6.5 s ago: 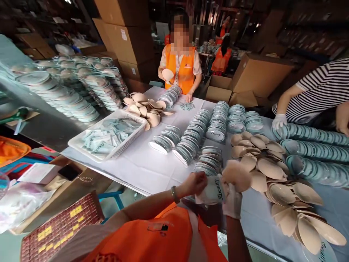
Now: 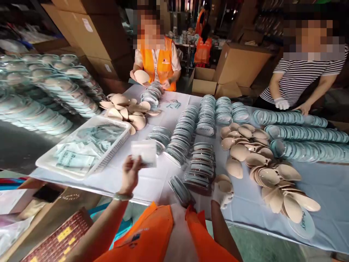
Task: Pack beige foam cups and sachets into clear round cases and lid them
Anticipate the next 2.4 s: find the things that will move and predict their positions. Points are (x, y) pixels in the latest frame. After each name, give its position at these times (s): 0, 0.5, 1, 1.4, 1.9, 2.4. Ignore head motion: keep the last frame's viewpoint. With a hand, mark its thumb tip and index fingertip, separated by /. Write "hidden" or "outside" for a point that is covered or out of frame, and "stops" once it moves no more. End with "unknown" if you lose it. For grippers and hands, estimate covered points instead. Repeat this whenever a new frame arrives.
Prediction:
beige foam cup pair: (222, 183) (218, 188) (211, 196) (219, 184) hidden hidden
printed sachet: (144, 154) (210, 181) hidden hidden hidden hidden
left hand: (140, 156)/(137, 159) (205, 179)/(202, 179) unknown

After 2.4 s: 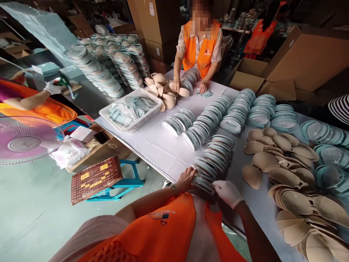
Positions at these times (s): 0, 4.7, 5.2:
stack of clear round cases: (212, 166) (211, 179) (210, 183)
left hand: (195, 189)/(198, 172) (203, 185)/(213, 176) (205, 187)/(213, 179)

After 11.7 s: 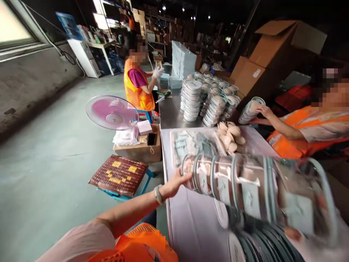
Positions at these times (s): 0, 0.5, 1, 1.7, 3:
stack of clear round cases: (251, 188) (206, 121) (206, 120) (203, 110) (203, 110)
clear round cases with logo lid: hidden (195, 87) (195, 87) (195, 68) (190, 84)
left hand: (192, 174)/(195, 164) (190, 115)/(193, 120) (192, 108)/(182, 107) (191, 75)/(189, 72) (189, 86)/(182, 83)

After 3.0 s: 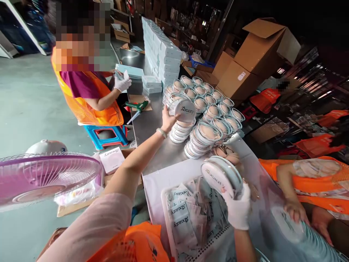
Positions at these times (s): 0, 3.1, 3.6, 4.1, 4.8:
small bunch of clear round cases: (221, 177) (192, 102) hidden hidden hidden
left hand: (182, 113)/(169, 105) (182, 110)/(180, 110) unknown
right hand: (225, 186)/(231, 180) (203, 109)/(202, 103) (221, 189)/(219, 185) unknown

